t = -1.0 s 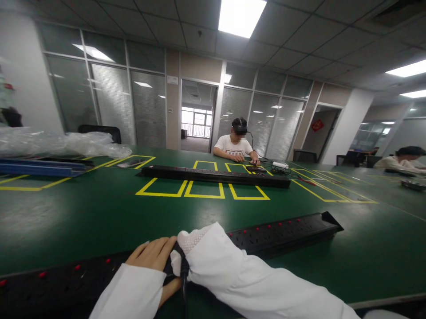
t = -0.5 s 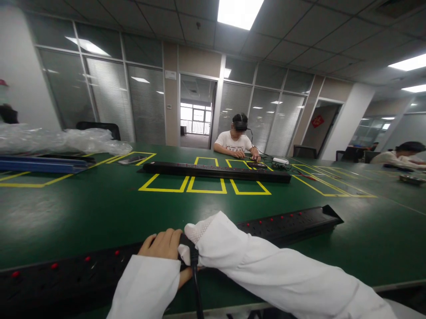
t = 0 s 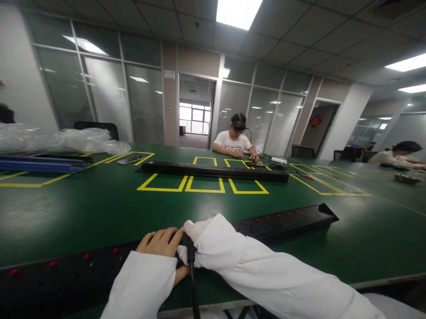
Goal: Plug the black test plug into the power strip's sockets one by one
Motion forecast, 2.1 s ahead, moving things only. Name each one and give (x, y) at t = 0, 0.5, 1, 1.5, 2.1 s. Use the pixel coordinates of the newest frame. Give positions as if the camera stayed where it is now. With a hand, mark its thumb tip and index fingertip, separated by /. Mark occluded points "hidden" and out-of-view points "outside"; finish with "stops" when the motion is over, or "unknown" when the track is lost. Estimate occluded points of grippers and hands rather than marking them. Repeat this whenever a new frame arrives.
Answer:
left hand: (184, 257)/(183, 230) (179, 256)/(182, 232) (181, 257)/(183, 229) (181, 258)/(184, 229) (170, 236)/(188, 230)
right hand: (184, 251)/(191, 234) (179, 253)/(191, 236) (179, 254)/(190, 235) (178, 255)/(191, 235) (183, 241)/(186, 233)

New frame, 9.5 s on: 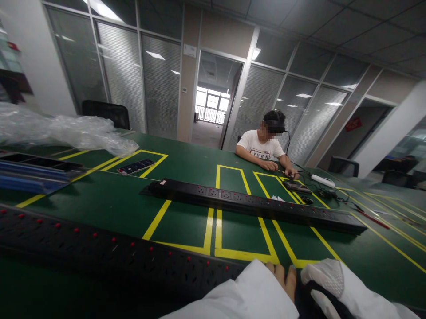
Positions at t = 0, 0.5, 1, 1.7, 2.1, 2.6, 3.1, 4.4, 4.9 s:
black test plug with cable: hidden (316, 280) (323, 292) (306, 295) (305, 294) (310, 299) (319, 317) (320, 312) (317, 307)
long black power strip with red lights: (170, 273) (195, 276) (210, 277) (217, 283) (218, 277) (216, 275) (211, 271) (223, 272) (217, 271)
left hand: (295, 289)/(293, 265) (302, 302)/(296, 270) outside/(297, 268) outside/(301, 279) (293, 282)/(287, 268) outside/(302, 281) (295, 296)/(292, 275) outside/(297, 276) (295, 298)/(291, 273)

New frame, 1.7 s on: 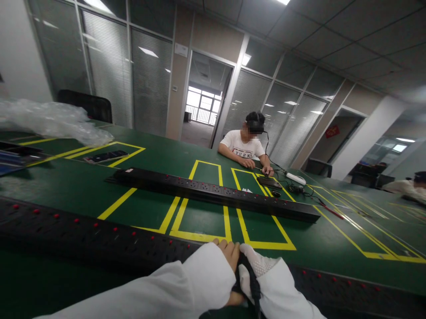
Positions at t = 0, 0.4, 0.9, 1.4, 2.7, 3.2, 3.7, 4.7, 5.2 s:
black test plug with cable: (245, 265) (245, 265) (247, 267) (248, 279) (248, 275) (248, 271) stops
long black power strip with red lights: (158, 253) (167, 253) (159, 246) (158, 246) (167, 244) (163, 245) (166, 244) (166, 244) hidden
left hand: (245, 297)/(240, 250) (237, 256)/(236, 245) (239, 288)/(242, 252) (235, 266)/(239, 250) (238, 285)/(241, 250) (234, 267)/(238, 248) (244, 284)/(241, 250) (241, 285)/(240, 251) unknown
right hand: (242, 260)/(237, 253) (239, 264)/(245, 257) (238, 270)/(245, 259) (243, 272)/(243, 256) (242, 271)/(241, 259) (242, 269)/(238, 257) (240, 270)/(238, 256) stops

